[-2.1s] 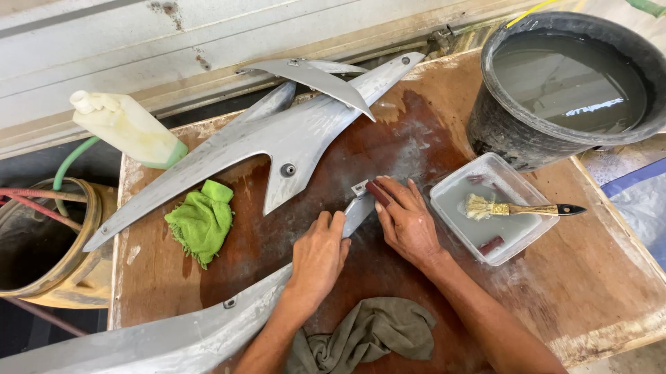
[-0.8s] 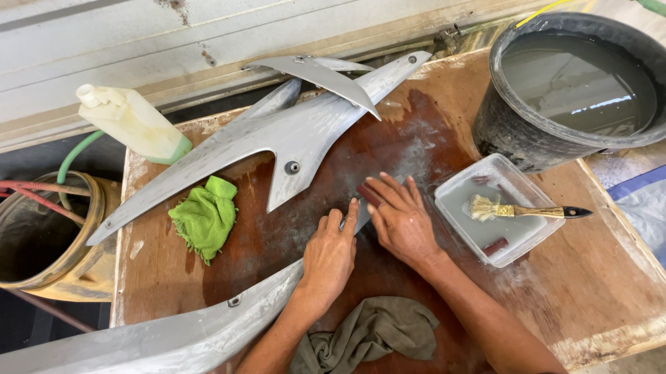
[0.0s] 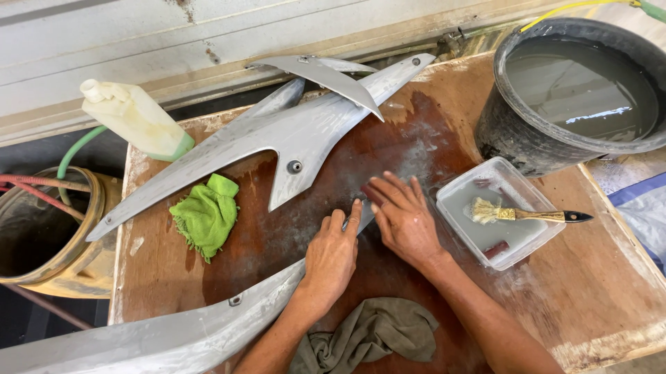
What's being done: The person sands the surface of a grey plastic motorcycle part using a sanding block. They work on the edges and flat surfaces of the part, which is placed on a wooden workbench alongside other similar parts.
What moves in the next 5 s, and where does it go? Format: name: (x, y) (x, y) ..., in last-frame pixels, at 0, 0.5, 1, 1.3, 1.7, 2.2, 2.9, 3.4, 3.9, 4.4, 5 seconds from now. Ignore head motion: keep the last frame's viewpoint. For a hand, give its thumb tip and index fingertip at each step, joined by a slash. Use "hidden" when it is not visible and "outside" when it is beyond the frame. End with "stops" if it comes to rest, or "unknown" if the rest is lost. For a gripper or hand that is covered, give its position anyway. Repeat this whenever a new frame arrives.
dark red sanding block: (374, 194) (380, 188) (390, 191) (396, 190) (401, 188) (389, 195) (410, 184) (398, 193) (388, 201) (391, 197) (383, 204)
right hand: (374, 206)/(368, 195) (381, 201)/(377, 186) (383, 201)/(384, 204) (390, 202)/(391, 197) (396, 199)/(396, 190) (386, 205)/(386, 199) (405, 193)/(408, 189) (394, 202)/(395, 195) (385, 212)/(384, 202) (389, 210)/(389, 201) (382, 214)/(379, 205)

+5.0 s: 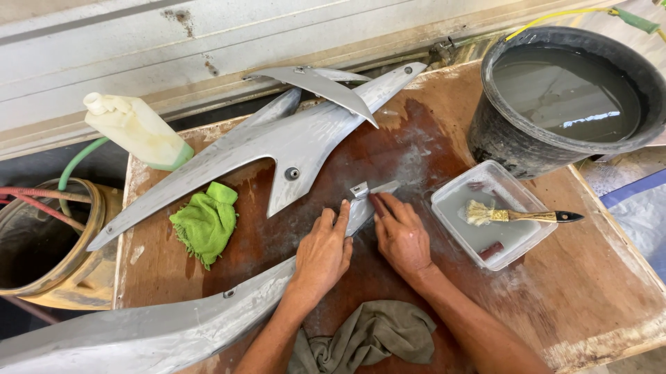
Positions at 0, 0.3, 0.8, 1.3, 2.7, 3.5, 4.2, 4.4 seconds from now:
dark red sanding block: (378, 206) (364, 212) (390, 197) (408, 185) (405, 181) (407, 181) (389, 195) (389, 194)
right hand: (377, 216)/(374, 207) (364, 222)/(359, 211) (387, 207)/(390, 205) (403, 194)/(407, 200) (403, 191)/(404, 184) (403, 192)/(406, 187) (386, 204)/(387, 194) (385, 203)/(387, 198)

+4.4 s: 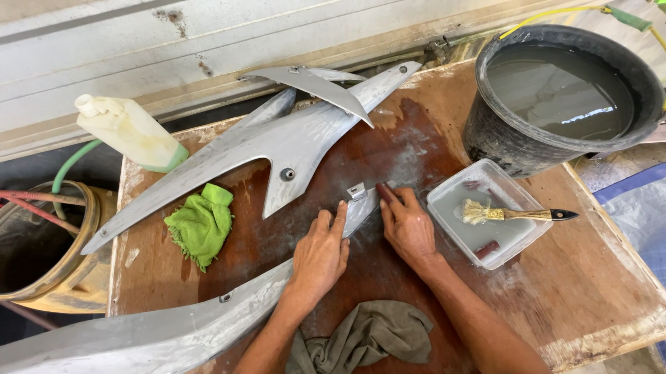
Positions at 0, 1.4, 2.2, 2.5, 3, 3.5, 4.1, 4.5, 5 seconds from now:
dark red sanding block: (385, 194) (375, 193) (375, 191) (375, 190) (377, 194) (371, 199) (368, 196) (383, 193) (378, 197)
right hand: (380, 203)/(383, 199) (382, 191)/(370, 204) (377, 199)/(365, 213) (377, 198)/(366, 213) (379, 205)/(368, 220) (369, 213)/(370, 206) (366, 209)/(363, 198) (377, 204)/(383, 205) (373, 208)/(378, 210)

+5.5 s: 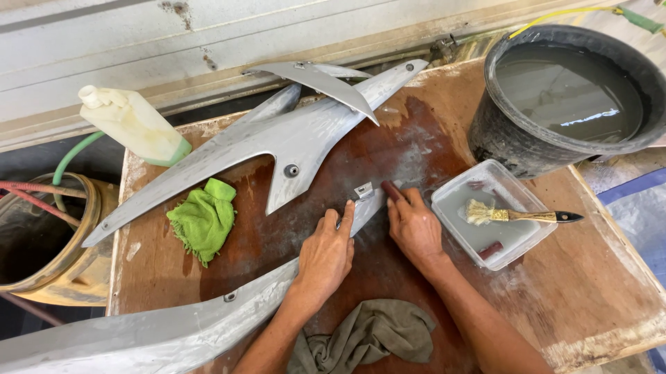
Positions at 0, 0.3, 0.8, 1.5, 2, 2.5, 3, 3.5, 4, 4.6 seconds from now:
long curved grey plastic motorcycle panel: (223, 321) (222, 321) (224, 321) (223, 322) (222, 322) (222, 322) (222, 321) (222, 319) (221, 319) (222, 305)
dark red sanding block: (392, 192) (382, 197) (384, 197) (387, 195) (383, 197) (406, 184) (405, 184) (407, 182) (408, 183) (395, 190)
right hand: (387, 202)/(393, 205) (379, 211)/(381, 207) (382, 209)/(381, 199) (383, 210)/(380, 195) (382, 210)/(380, 199) (400, 195)/(406, 199) (400, 194)/(404, 190) (405, 195)/(404, 175) (405, 196)/(404, 176) (390, 201)/(393, 202)

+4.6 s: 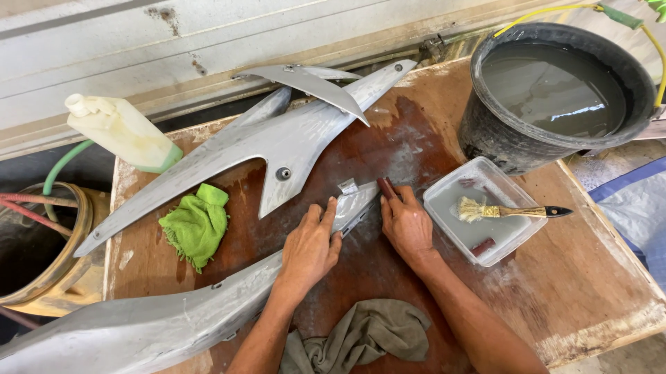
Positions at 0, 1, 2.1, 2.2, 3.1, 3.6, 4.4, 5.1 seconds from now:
long curved grey plastic motorcycle panel: (216, 309) (220, 292) (222, 292) (221, 294) (210, 298) (213, 296) (236, 287) (236, 287)
dark red sanding block: (387, 189) (369, 195) (353, 211) (350, 212) (351, 217) (346, 219) (467, 215) (465, 208)
left hand: (336, 237)/(331, 202) (331, 231)/(325, 202) (333, 231)/(325, 205) (332, 231)/(324, 204) (318, 246)/(311, 223) (319, 247)/(312, 219) (460, 226)/(449, 221) (457, 228)/(442, 229)
right hand: (382, 200)/(386, 201) (368, 209)/(374, 212) (353, 224)/(358, 227) (350, 226)/(357, 230) (350, 230)/(356, 234) (347, 230)/(354, 236) (461, 226)/(482, 232) (469, 216)/(474, 216)

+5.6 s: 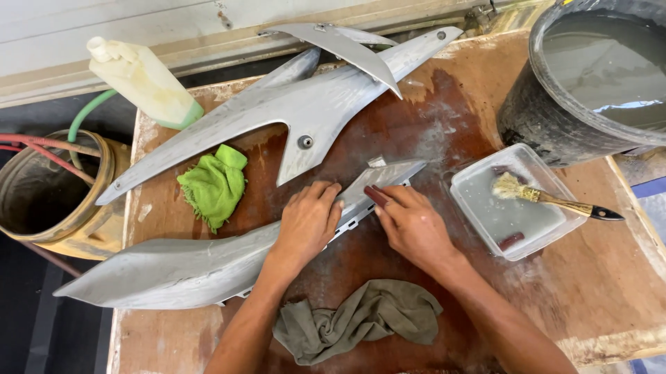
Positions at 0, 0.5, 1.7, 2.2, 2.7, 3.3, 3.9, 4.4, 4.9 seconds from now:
long curved grey plastic motorcycle panel: (235, 260) (226, 260) (224, 263) (223, 262) stops
dark red sanding block: (376, 196) (368, 199) (365, 200) (350, 202) (348, 198) (356, 194) (353, 193) (358, 168) (345, 178)
left hand: (339, 207)/(340, 188) (338, 214)/(337, 194) (337, 217)/(332, 196) (337, 216)/(332, 200) (337, 216)/(329, 203) stops
right hand: (376, 212)/(377, 206) (364, 208)/(367, 205) (359, 208)/(359, 203) (346, 212)/(344, 206) (346, 209)/(347, 206) (353, 204)/(352, 201) (350, 204)/(351, 200) (358, 175)/(372, 181) (346, 184)/(363, 191)

